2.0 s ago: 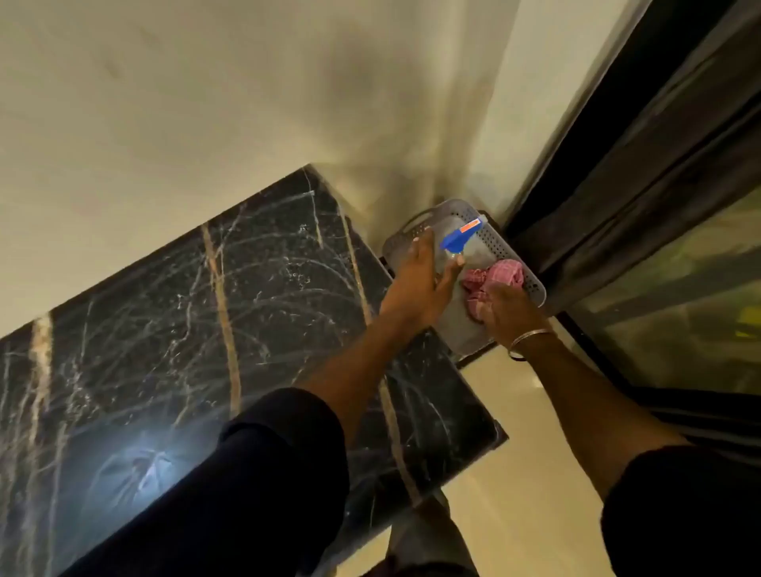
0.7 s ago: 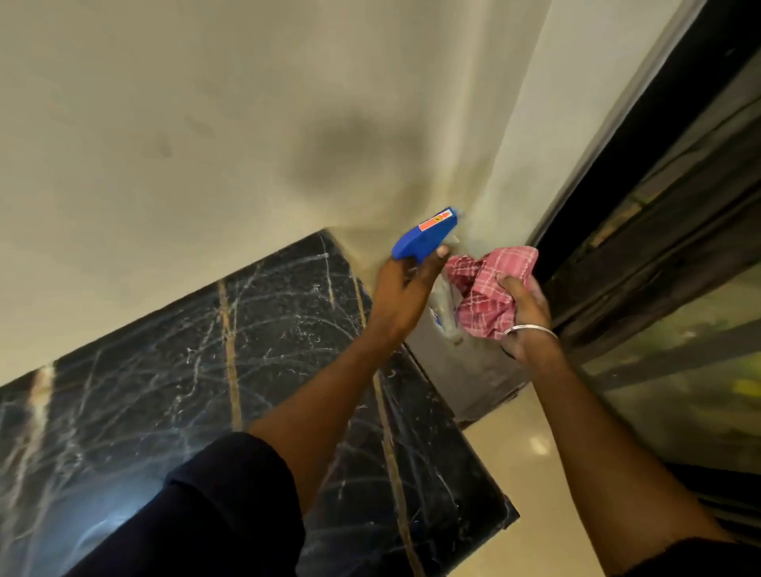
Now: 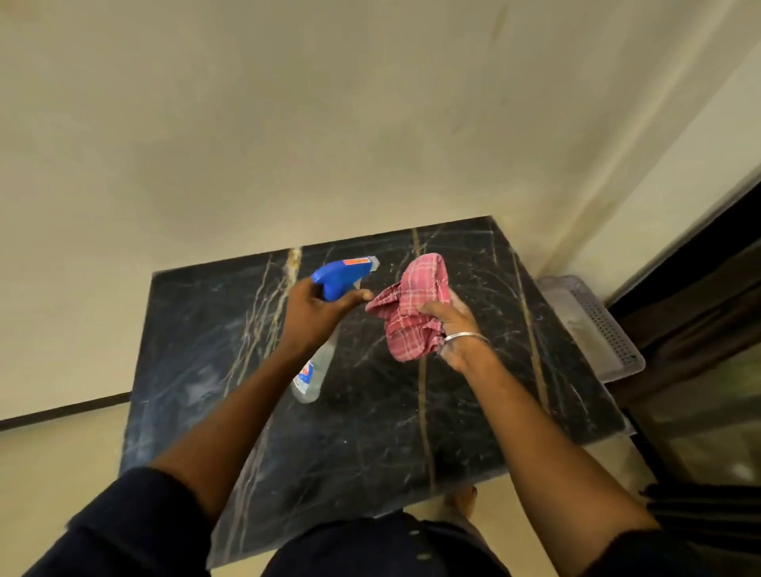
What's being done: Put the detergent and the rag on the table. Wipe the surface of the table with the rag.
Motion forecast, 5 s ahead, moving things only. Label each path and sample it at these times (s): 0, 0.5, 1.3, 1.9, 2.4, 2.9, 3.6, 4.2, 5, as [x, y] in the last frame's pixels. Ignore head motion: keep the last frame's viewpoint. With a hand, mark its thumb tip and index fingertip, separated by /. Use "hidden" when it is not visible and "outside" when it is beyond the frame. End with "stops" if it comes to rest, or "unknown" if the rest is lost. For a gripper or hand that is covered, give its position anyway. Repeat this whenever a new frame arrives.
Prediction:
clear spray bottle with blue nozzle: [338, 282] [284, 323] [201, 306] [72, 288] [77, 293] [88, 300] [87, 303] [84, 313] [73, 329]
pink checked rag: [411, 306] [363, 321] [296, 313] [203, 267] [149, 274] [214, 263] [213, 276] [224, 290] [242, 308]
left hand: [370, 293]/[357, 281] [317, 323]/[303, 324] [220, 311]/[215, 309] [87, 288]/[79, 289] [92, 290]/[87, 287] [103, 296]/[97, 298] [102, 304]/[94, 302] [98, 314]/[89, 312] [90, 331]/[81, 330]
right hand: [414, 310]/[420, 286] [364, 329]/[369, 300] [301, 317]/[303, 292] [194, 266]/[210, 255] [137, 295]/[146, 283] [206, 275]/[218, 268] [202, 291]/[218, 279] [218, 309]/[232, 293] [234, 333]/[248, 313]

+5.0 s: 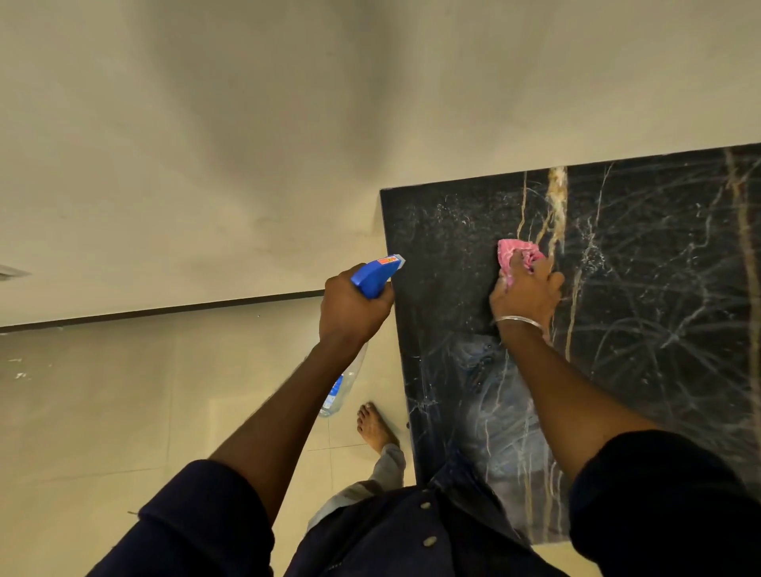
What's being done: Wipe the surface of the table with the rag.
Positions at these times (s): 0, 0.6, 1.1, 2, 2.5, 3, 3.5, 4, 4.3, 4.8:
clear spray bottle with blue nozzle: [371, 281] [388, 314] [377, 331] [423, 351] [416, 342] [368, 348] [379, 361] [374, 389] [382, 402] [390, 423]
pink checked rag: [515, 255] [497, 279] [411, 321] [508, 373] [489, 366] [462, 330] [546, 333] [414, 371] [520, 372] [427, 394]
left hand: [388, 285]/[381, 283] [405, 317]/[401, 316] [398, 332]/[392, 332] [438, 363]/[429, 358] [428, 356]/[416, 350] [394, 349]/[379, 354] [399, 364]/[385, 368] [397, 390]/[384, 397] [402, 405]/[391, 409] [414, 425]/[400, 427]
right hand: [506, 286]/[519, 261] [496, 309]/[501, 281] [415, 357]/[409, 327] [518, 351]/[492, 334] [497, 345]/[480, 336] [454, 356]/[467, 330] [545, 362]/[554, 334] [410, 406]/[416, 373] [518, 403]/[527, 370] [433, 426]/[436, 391]

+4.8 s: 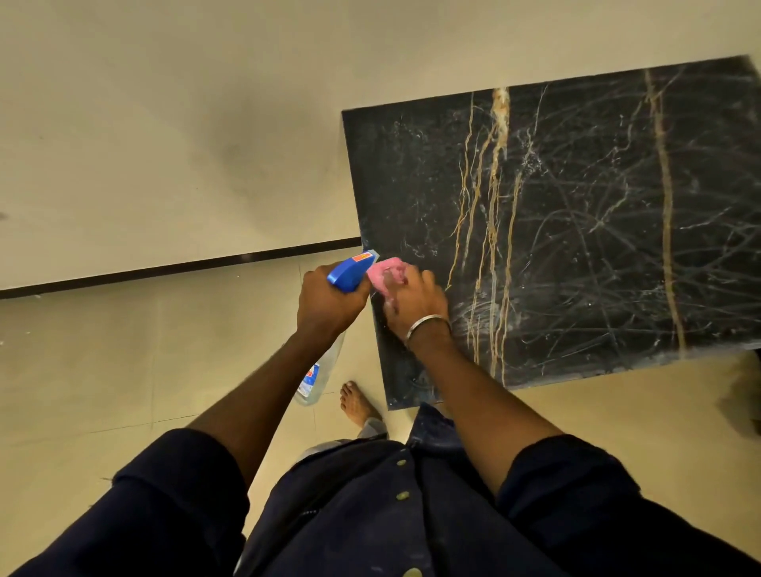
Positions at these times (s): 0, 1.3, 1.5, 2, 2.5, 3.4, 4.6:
clear spray bottle with blue nozzle: [347, 276] [360, 306] [362, 314] [367, 326] [352, 336] [389, 342] [440, 306]
pink checked rag: [385, 274] [437, 289] [393, 311] [436, 318] [430, 342] [446, 347] [464, 294]
left hand: [368, 277]/[356, 279] [379, 309]/[367, 309] [383, 315]/[370, 318] [386, 329]/[376, 330] [369, 339]/[358, 345] [405, 347]/[394, 348] [455, 312]/[443, 316]
right hand: [390, 300]/[393, 272] [434, 315]/[447, 289] [386, 347]/[391, 317] [431, 350]/[445, 320] [434, 379]/[438, 345] [464, 387]/[452, 348] [460, 328]/[468, 301]

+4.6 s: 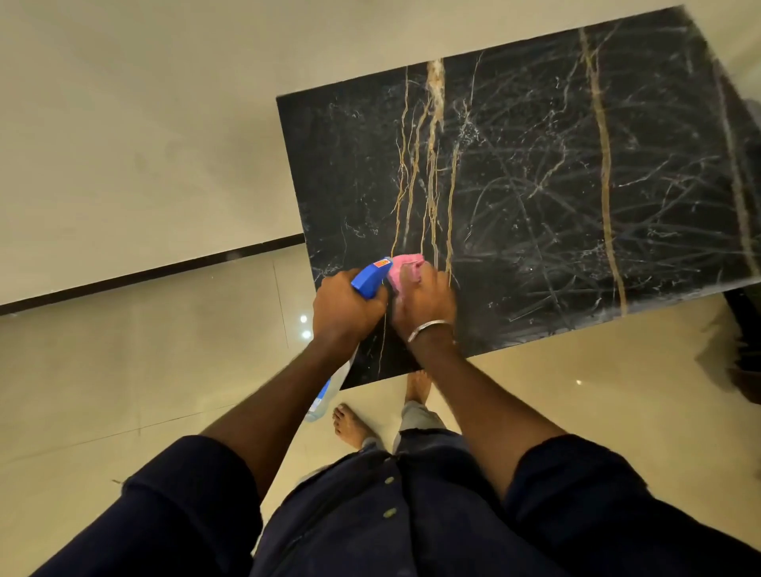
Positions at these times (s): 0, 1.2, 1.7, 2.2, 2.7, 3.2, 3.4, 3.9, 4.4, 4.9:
clear spray bottle with blue nozzle: [369, 281] [347, 252] [393, 231] [399, 232] [350, 216] [320, 188] [321, 181] [325, 173] [331, 145] [346, 102]
pink checked rag: [404, 269] [436, 209] [480, 247] [475, 246] [460, 204] [399, 185] [441, 162] [358, 168] [392, 125] [440, 82]
left hand: [384, 285]/[372, 290] [364, 257]/[352, 256] [410, 235]/[398, 239] [417, 238]/[404, 239] [367, 218]/[351, 222] [336, 191]/[323, 195] [336, 184]/[323, 188] [341, 173]/[328, 180] [345, 151]/[336, 153] [360, 108]/[346, 113]
right hand: [403, 304]/[410, 276] [441, 237]/[442, 211] [489, 221]/[466, 214] [481, 212]/[453, 213] [457, 225]/[467, 204] [410, 210]/[407, 185] [437, 191]/[451, 166] [364, 189]/[366, 175] [391, 151]/[399, 129] [437, 106]/[448, 85]

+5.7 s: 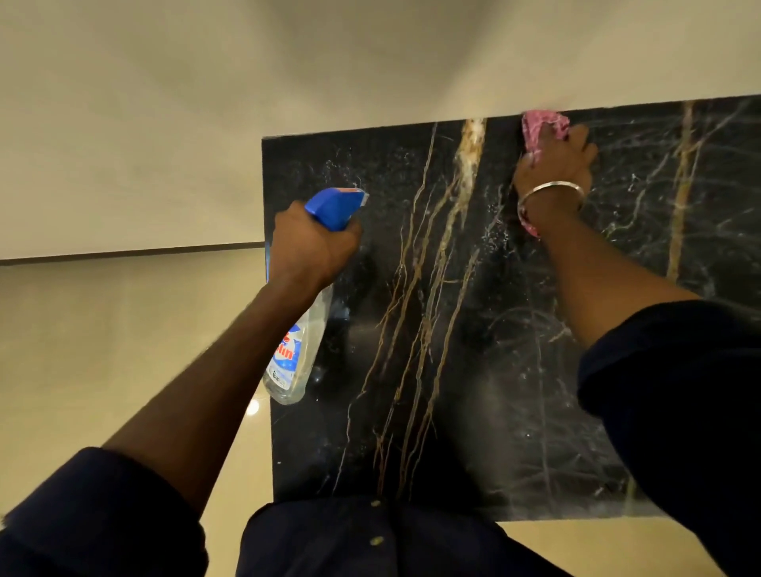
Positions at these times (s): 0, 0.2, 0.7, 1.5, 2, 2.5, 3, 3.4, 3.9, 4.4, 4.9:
clear spray bottle with blue nozzle: [333, 209] [346, 236] [383, 238] [395, 270] [396, 292] [410, 302] [412, 337] [422, 376] [421, 409] [419, 443] [437, 469]
pink checked rag: [540, 126] [463, 144] [535, 182] [543, 221] [408, 262] [570, 248] [453, 290] [526, 303] [521, 351] [446, 400] [593, 411]
left hand: [351, 220]/[336, 217] [364, 246]/[349, 245] [400, 251]/[383, 250] [414, 283]/[398, 283] [416, 303]/[400, 304] [426, 317]/[409, 313] [428, 351]/[413, 348] [439, 393]/[419, 382] [440, 423]/[418, 408] [443, 456]/[416, 441] [457, 482]/[435, 466]
right hand: [536, 159]/[555, 133] [460, 179]/[472, 144] [527, 215]/[541, 184] [538, 255]/[553, 221] [399, 310]/[401, 284] [557, 283]/[577, 252] [454, 327]/[460, 293] [512, 335]/[531, 305] [518, 386]/[529, 350] [436, 438]/[444, 410] [582, 441]/[604, 413]

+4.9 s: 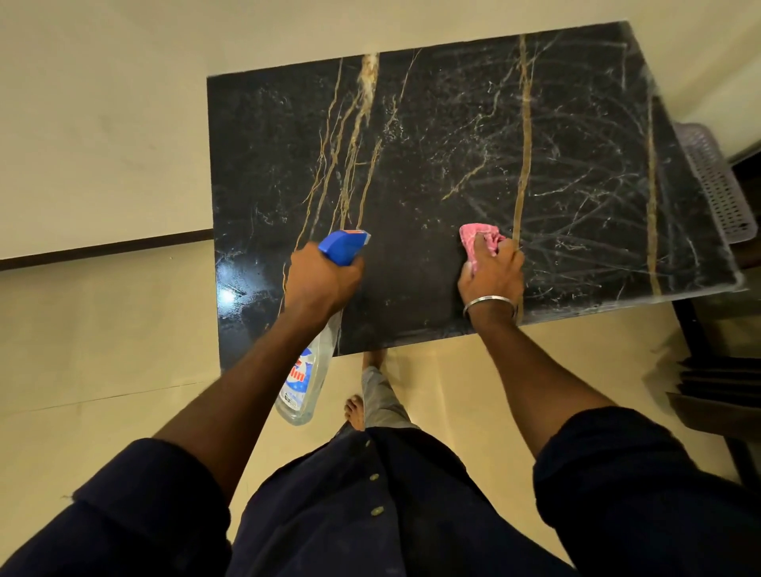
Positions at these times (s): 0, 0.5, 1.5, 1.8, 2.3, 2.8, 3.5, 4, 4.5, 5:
clear spray bottle with blue nozzle: [340, 249] [344, 273] [436, 233] [454, 223] [441, 208] [419, 181] [398, 157] [407, 138] [417, 130] [402, 117]
pink checked rag: [478, 238] [371, 285] [457, 251] [556, 230] [449, 227] [513, 194] [523, 168] [415, 167] [513, 142] [424, 138]
left hand: [356, 255]/[340, 251] [360, 281]/[347, 282] [452, 243]/[438, 242] [468, 231]/[452, 229] [462, 214]/[446, 220] [433, 192]/[419, 191] [411, 168]/[396, 169] [425, 143]/[412, 152] [431, 140]/[419, 143] [419, 125]/[408, 132]
right hand: [474, 265]/[488, 241] [364, 325]/[364, 297] [460, 287]/[458, 258] [550, 263]/[565, 235] [445, 262]/[445, 236] [507, 223]/[518, 198] [515, 199]/[527, 175] [407, 206]/[409, 181] [504, 172]/[516, 148] [430, 175]/[427, 142]

